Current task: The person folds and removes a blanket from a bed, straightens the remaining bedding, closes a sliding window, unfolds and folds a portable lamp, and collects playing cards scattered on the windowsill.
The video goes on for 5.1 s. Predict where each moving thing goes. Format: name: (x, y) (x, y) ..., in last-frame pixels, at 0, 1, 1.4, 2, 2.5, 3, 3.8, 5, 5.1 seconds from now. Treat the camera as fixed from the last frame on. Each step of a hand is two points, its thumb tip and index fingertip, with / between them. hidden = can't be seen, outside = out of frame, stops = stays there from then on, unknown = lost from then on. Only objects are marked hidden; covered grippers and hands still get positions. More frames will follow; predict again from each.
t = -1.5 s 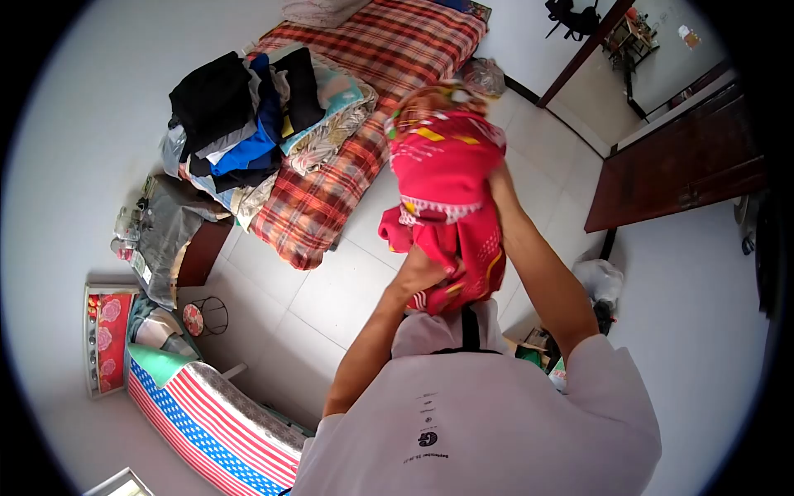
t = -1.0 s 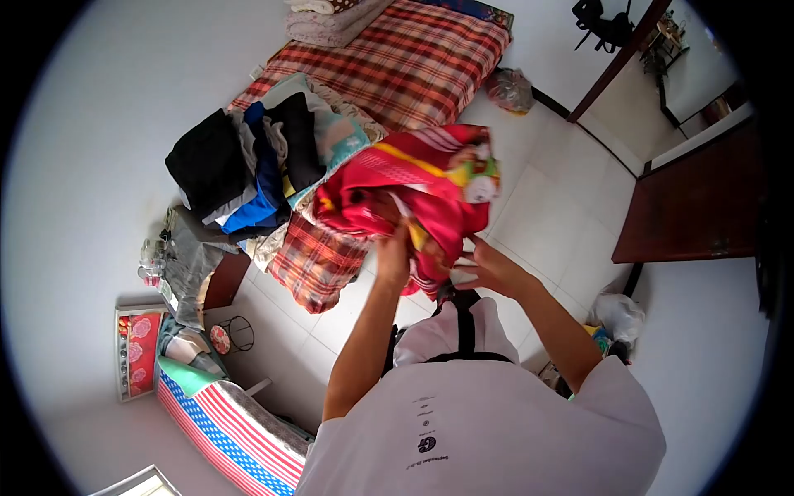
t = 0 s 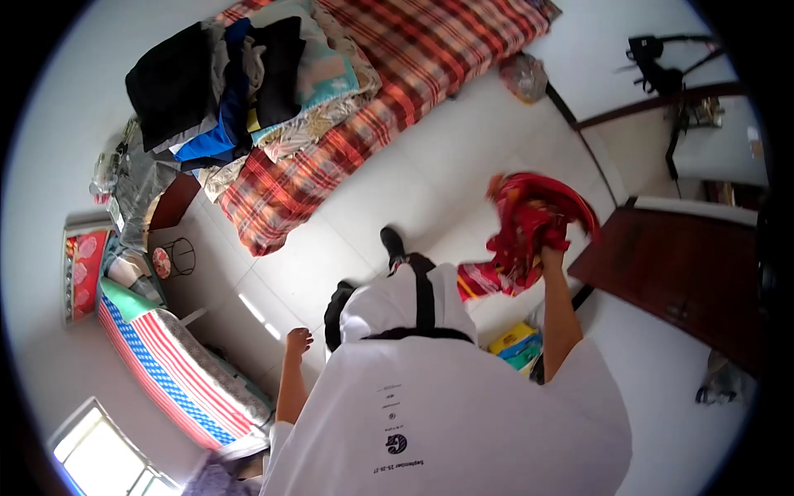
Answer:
red patterned blanket: (531, 229) (319, 137) hidden hidden hidden hidden hidden hidden hidden
stars and stripes blanket: (159, 370) (159, 370) (159, 370) (159, 370) (159, 370) (159, 370) (144, 340) (133, 305) (132, 305)
left hand: (306, 329)/(308, 328) (325, 367)/(325, 365) (275, 398)/(276, 395) (294, 398)/(298, 395) (234, 405)/(236, 402) (190, 394)/(193, 392) (170, 367)/(173, 366) (138, 311)/(137, 316) (138, 311)/(138, 316)
right hand: (540, 238)/(545, 236) (258, 211)/(253, 207) outside (149, 494)/outside (124, 425)/(127, 428) (122, 370)/(124, 369) (135, 302)/(135, 297) (118, 242)/(118, 235) (117, 241)/(117, 235)

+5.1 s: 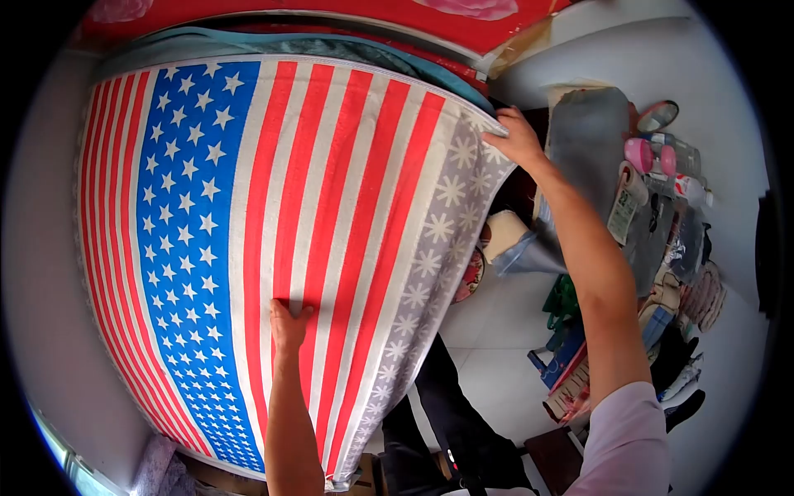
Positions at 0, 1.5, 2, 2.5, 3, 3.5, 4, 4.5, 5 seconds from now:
stars and stripes blanket: (267, 236) (120, 262) (176, 387) stops
green and beige striped blanket: (310, 45) (246, 288) (204, 364) stops
orange patterned mat: hidden (403, 171) (356, 196) (316, 223) (183, 307) (191, 274) (181, 261) (200, 281) (188, 287)
cream mattress pad: hidden hidden hidden (283, 144) (283, 144) (283, 144) (206, 114) (229, 161) (205, 171)
red floral quilt: hidden hidden hidden (388, 123) (388, 123) (370, 169) (249, 153) (307, 145) (302, 157)
left hand: (311, 309)/(285, 303) (180, 438)/(174, 412) (264, 435)/(245, 419) (388, 388)/(355, 361) (152, 387)/(150, 381) (344, 326)/(334, 302) (325, 298)/(298, 277) (319, 296)/(309, 266) (313, 315)/(300, 282)
right hand: (484, 138)/(495, 125) (351, 380)/(348, 352) (474, 105)/(493, 89) (352, 235)/(367, 241) (260, 347)/(255, 330) (348, 226)/(357, 227) (249, 279)/(273, 268) (286, 193)/(310, 194) (329, 207)/(331, 201)

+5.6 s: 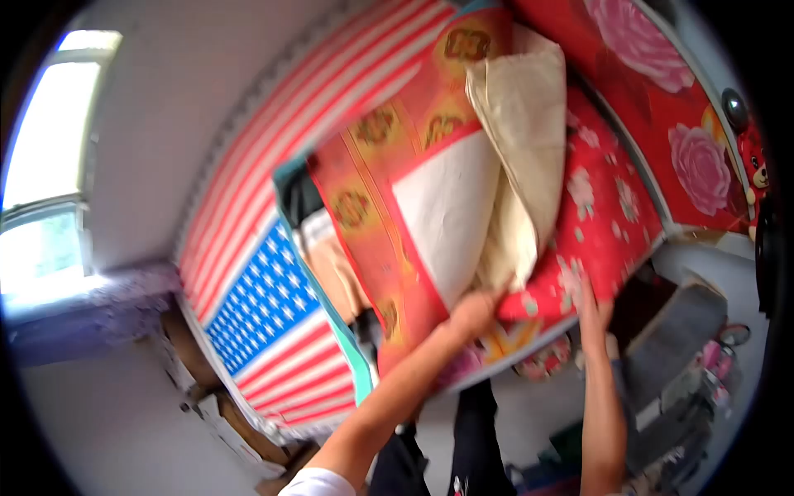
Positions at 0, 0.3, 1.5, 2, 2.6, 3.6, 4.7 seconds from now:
stars and stripes blanket: (261, 260) (261, 260) (302, 291) (261, 219) stops
green and beige striped blanket: (329, 260) (329, 260) (313, 358) (299, 293) stops
orange patterned mat: (403, 205) (403, 205) (382, 363) (353, 388) (296, 324) (348, 342) (348, 342)
cream mattress pad: (521, 161) (508, 225) stops
red floral quilt: (589, 217) (576, 241) (524, 292) (420, 359) (382, 368) (407, 337) (442, 348)
left hand: (495, 320)/(506, 274) (497, 362)/(494, 351) (253, 393)/(254, 381) (302, 406)/(315, 401) (292, 392)/(293, 392) (302, 398)/(301, 393) (312, 405)/(313, 401)
right hand: (591, 276)/(592, 265) (567, 259)/(564, 262) (479, 318)/(482, 320) (384, 346)/(392, 338) (276, 294)/(285, 275) (487, 278)/(488, 273) (498, 299)/(495, 293)

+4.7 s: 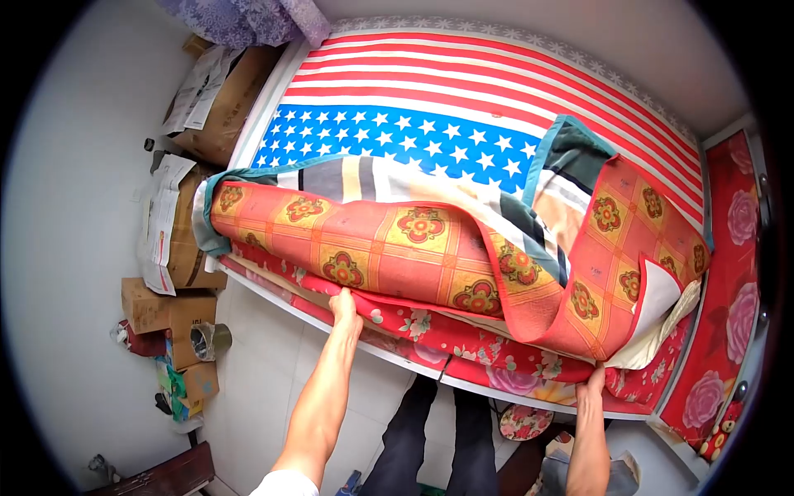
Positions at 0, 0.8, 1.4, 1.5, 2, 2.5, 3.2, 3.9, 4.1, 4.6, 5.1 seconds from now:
red floral quilt: (471, 345) (468, 345) (498, 357) (505, 365) (543, 377) (528, 388) (497, 380) (501, 370) (514, 392) (543, 384) (573, 392)
left hand: (346, 284)/(349, 280) (325, 289)/(329, 283) (336, 290)/(348, 289) (327, 295)/(337, 297) (306, 280)/(322, 272) (298, 298)/(314, 288) (295, 292)/(305, 282) (304, 296)/(306, 288) (284, 288)/(286, 278) (299, 291)/(306, 282) (309, 288)/(322, 288)
right hand: (600, 353)/(593, 348) (621, 364)/(617, 356) (619, 351)/(611, 349) (636, 352)/(625, 349) (668, 360)/(660, 349) (660, 406)/(658, 395) (665, 393)/(663, 386) (645, 408)/(653, 399) (654, 434)/(662, 422) (641, 398)/(639, 392) (661, 423)/(663, 419)

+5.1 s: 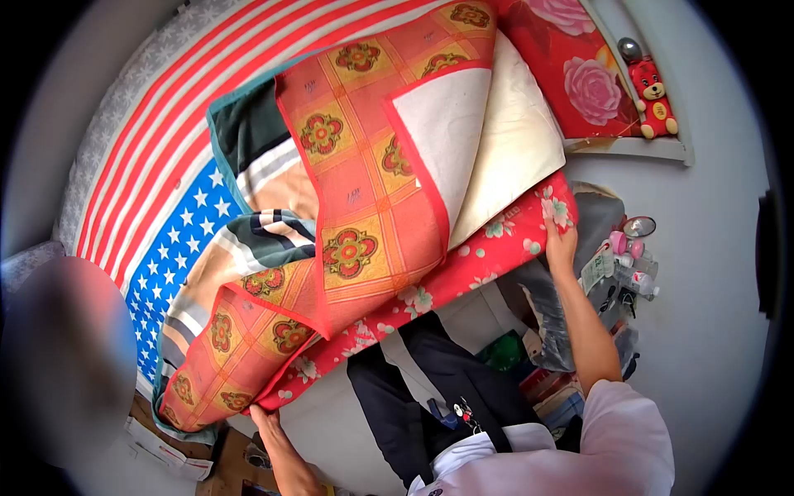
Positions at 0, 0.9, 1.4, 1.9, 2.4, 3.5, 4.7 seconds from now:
green and beige striped blanket: (261, 217) (261, 217) (261, 217) (181, 327) (103, 316) (113, 301) (113, 301)
orange patterned mat: (341, 248) (341, 248) (341, 248) (225, 326) (167, 297) (156, 317) (156, 317)
cream mattress pad: (515, 143) (515, 143) (515, 143) (515, 143) (515, 143) (167, 413) (167, 419)
red floral quilt: (416, 298) (331, 338) (258, 398) (221, 423) (221, 423) (211, 402) (263, 379)
left hand: (250, 391)/(255, 380) (267, 371)/(271, 367) (237, 405)/(239, 400) (226, 432)/(231, 428) (233, 435)/(234, 433) (184, 437)/(185, 438) (229, 486)/(229, 484)
right hand: (545, 216)/(546, 208) (502, 191)/(510, 183) (256, 430)/(242, 420) (199, 422)/(180, 415) (128, 377)/(127, 367) (170, 417)/(174, 414) (186, 439)/(189, 435)

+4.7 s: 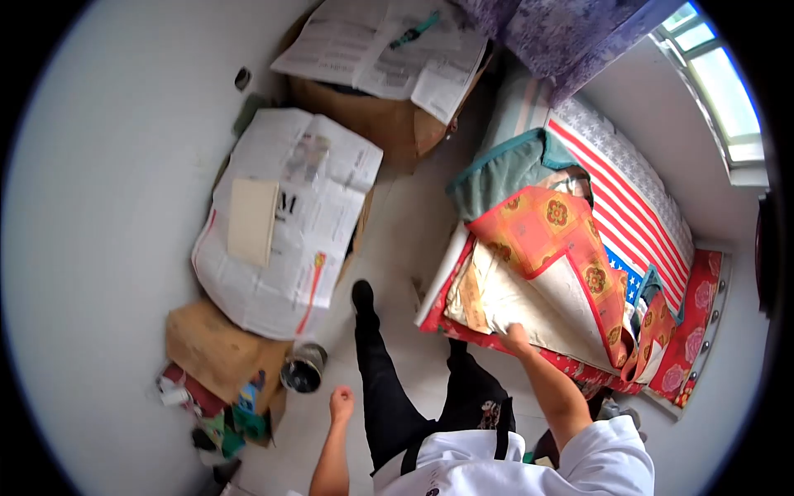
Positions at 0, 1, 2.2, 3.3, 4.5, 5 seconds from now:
cream mattress pad: (509, 304) (557, 299) (586, 288) (692, 122) stops
left hand: (348, 392)/(346, 389) (387, 141)/(385, 139) outside unknown
right hand: (498, 335)/(505, 337) (509, 301)/(508, 308) (530, 234)/(526, 233) unknown

